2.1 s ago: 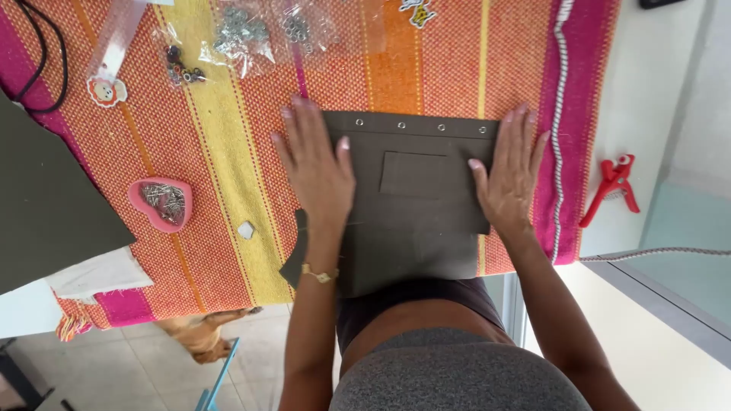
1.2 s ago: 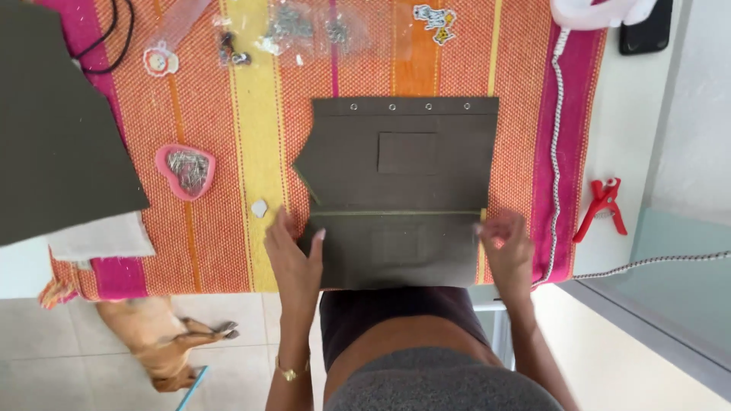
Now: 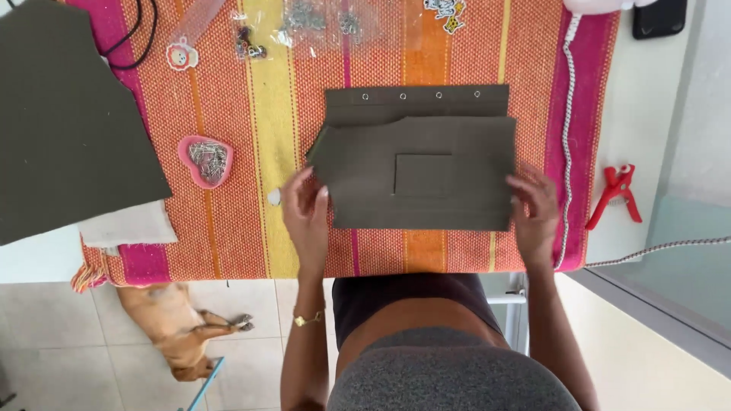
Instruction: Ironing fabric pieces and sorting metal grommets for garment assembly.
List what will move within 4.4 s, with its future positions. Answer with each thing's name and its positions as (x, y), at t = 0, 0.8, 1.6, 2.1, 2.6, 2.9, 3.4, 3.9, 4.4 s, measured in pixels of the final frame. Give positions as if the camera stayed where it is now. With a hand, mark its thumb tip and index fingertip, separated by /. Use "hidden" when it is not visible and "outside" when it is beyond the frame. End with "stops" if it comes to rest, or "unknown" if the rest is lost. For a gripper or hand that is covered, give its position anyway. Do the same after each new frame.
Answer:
olive fabric panel with metal grommets: (417, 106) (417, 106) (414, 150) (457, 241) (448, 163) (448, 163) (448, 163) (438, 172) (457, 166)
olive fabric panel with pocket: (417, 174) (411, 179) (192, 218) (217, 246) (272, 227) (487, 174) (496, 177) (504, 172) (504, 172)
left hand: (323, 193)/(314, 171) (348, 204)/(322, 188) (182, 291)/(191, 316) (176, 317)/(177, 318) (261, 266)/(251, 316) (438, 193)/(432, 191) (369, 151)/(355, 124) (362, 178)/(349, 172) (399, 165)/(384, 179)
right hand: (514, 198)/(511, 181) (483, 221)/(495, 218) (405, 121)/(411, 78) (454, 153)/(429, 100) (457, 180)/(466, 156) (518, 204)/(508, 195) (531, 189)/(536, 177) (442, 184)/(445, 175) (463, 176)/(470, 177)

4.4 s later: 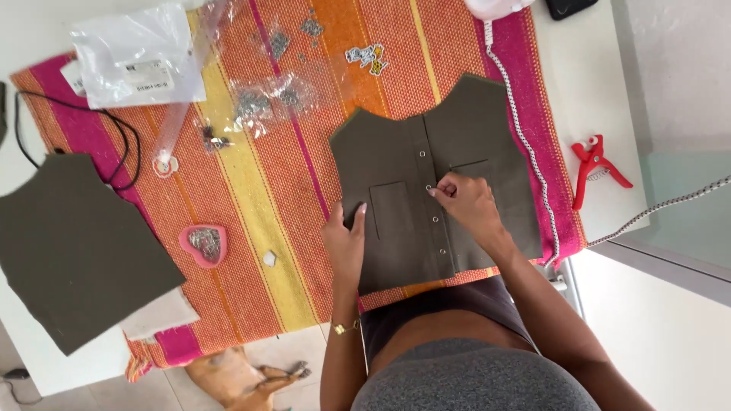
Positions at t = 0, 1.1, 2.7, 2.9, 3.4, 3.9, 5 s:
olive fabric panel with metal grommets: (393, 203) (388, 207) (388, 207) (388, 207) (388, 207) (388, 207) (359, 204)
olive fabric panel with pocket: (482, 169) (482, 169) (482, 169) (482, 169) (482, 169) (482, 169) (438, 215)
left hand: (363, 205)/(355, 220) (439, 303)/(447, 292) (244, 377)/(233, 380) (334, 381)/(327, 389) (375, 377)/(374, 370) (394, 322)/(399, 312) (390, 292)/(356, 275)
right hand: (434, 194)/(441, 193) (456, 193)/(457, 163) (471, 320)/(464, 325) (477, 321)/(470, 328) (502, 252)/(509, 252) (453, 193)/(459, 185) (431, 159)/(427, 147)

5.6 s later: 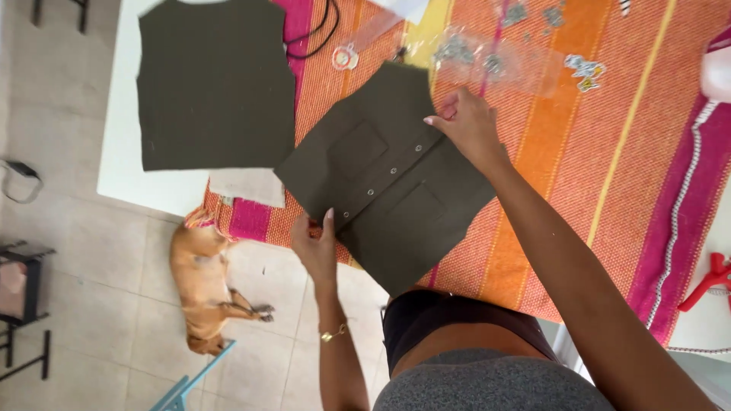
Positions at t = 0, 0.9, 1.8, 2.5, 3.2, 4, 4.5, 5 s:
olive fabric panel with metal grommets: (360, 143) (524, 148) stops
olive fabric panel with pocket: (417, 211) (399, 207) stops
white and magenta clothes iron: (718, 69) (718, 69) (617, 235) (617, 235) (607, 237) (598, 234) (604, 236) (603, 239)
left hand: (333, 213)/(322, 212) (539, 218)/(544, 191) (537, 214)/(552, 188) (534, 217)/(548, 189) (481, 226)/(469, 210) (483, 183)/(473, 200) (483, 182)/(472, 201) (484, 183)/(478, 199)
right hand: (430, 121)/(447, 109) outside (609, 233)/(637, 233) (608, 233)/(634, 229) (601, 233)/(624, 231) (599, 233)/(619, 227) (603, 231)/(625, 234) (603, 230)/(624, 238)

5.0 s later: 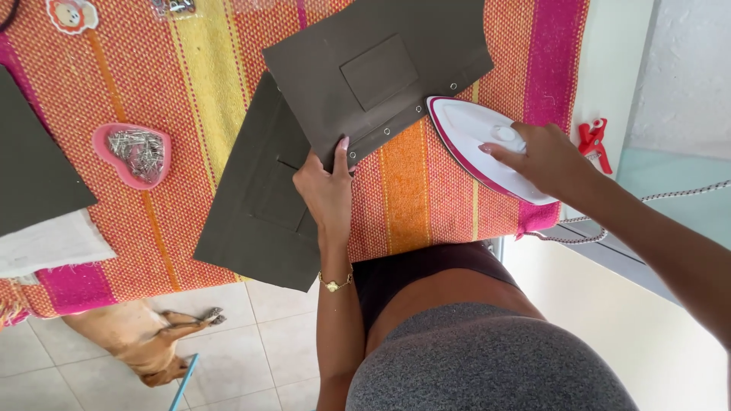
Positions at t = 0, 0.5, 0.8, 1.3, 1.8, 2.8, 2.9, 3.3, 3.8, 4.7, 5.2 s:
olive fabric panel with metal grommets: (379, 69) (378, 67) (378, 67) (378, 69) (377, 68) (377, 67) (377, 66) (375, 63) (358, 50) (371, 63) (371, 70)
white and magenta clothes iron: (489, 146) (484, 147) (476, 140) (481, 144) (504, 152) (484, 124) (495, 120) (529, 113) (442, 126) (550, 32) (468, 100)
left hand: (345, 140)/(346, 162) (354, 143)/(347, 162) (348, 145)/(346, 151) (349, 147)/(343, 149) (352, 147)/(348, 158) (347, 152)/(347, 170) (347, 152)/(347, 168) (349, 153)/(347, 161) (338, 155)/(339, 173) (332, 157)/(328, 175) (330, 159)/(331, 183)
right hand: (484, 147)/(506, 144) (474, 148)/(496, 146) (472, 148)/(499, 137) (475, 145)/(500, 139) (498, 141)/(520, 150) (474, 113)/(500, 116) (488, 103)/(513, 110) (519, 86)/(528, 87) (420, 106)/(442, 103) (528, 26)/(565, 16) (475, 127)/(483, 89)

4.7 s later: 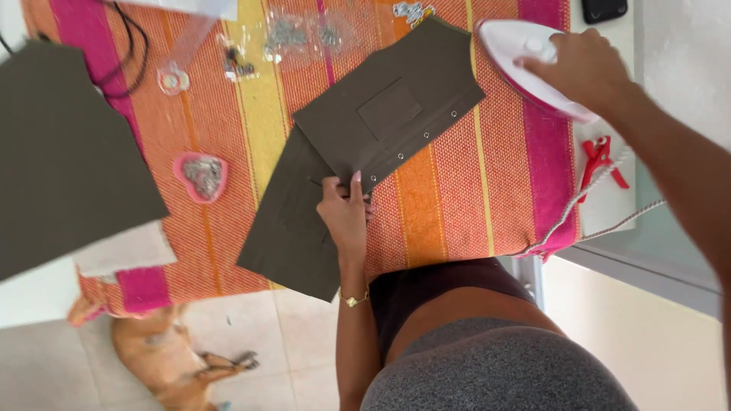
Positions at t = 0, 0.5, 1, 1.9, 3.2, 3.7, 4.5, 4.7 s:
white and magenta clothes iron: (535, 66) (474, 127) (476, 138) (488, 172) (553, 109) (561, 112) stops
left hand: (358, 176)/(355, 191) (357, 180)/(357, 199) (356, 180)/(356, 200) (355, 175)/(358, 196) (384, 184)/(379, 193) (412, 103)/(416, 73) (415, 92)/(410, 65) (419, 95)/(410, 65)
right hand: (516, 64)/(551, 55) (481, 148)/(489, 119) (481, 157)/(504, 138) (480, 174)/(507, 171) (553, 86)/(572, 108) (443, 148)/(435, 147) (428, 140)/(429, 151) (448, 137)/(436, 151)

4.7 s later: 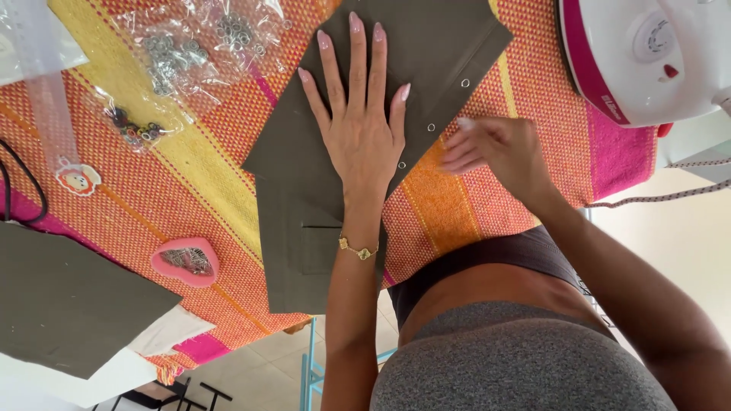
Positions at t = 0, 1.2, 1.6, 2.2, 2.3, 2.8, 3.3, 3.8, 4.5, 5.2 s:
olive fabric panel with metal grommets: (384, 89) (384, 89) (384, 89) (360, 166) (392, 210) (452, 154) (456, 151) (452, 171) (457, 160) (452, 153)
white and magenta clothes iron: (644, 48) (644, 48) (644, 48) (644, 48) (644, 48) (644, 48) (606, 91) (519, 124) (588, 162) (661, 174)
left hand: (407, 80)/(380, 32) (320, 254)/(270, 263) (359, 251)/(329, 247) (354, 307)/(351, 315) (336, 334)/(327, 345) (404, 93)/(373, 60) (391, 69)/(368, 69) (379, 59)/(364, 73) (383, 59)/(376, 75) (481, 150)/(493, 133)
right hand: (464, 125)/(449, 142) (504, 166)/(534, 98) (533, 172)/(554, 132) (496, 152)/(490, 143) (514, 191)/(506, 186) (666, 116)/(727, 65) (583, 116)/(629, 104) (521, 144)/(544, 106) (598, 192)/(608, 163) (652, 204)/(684, 204)

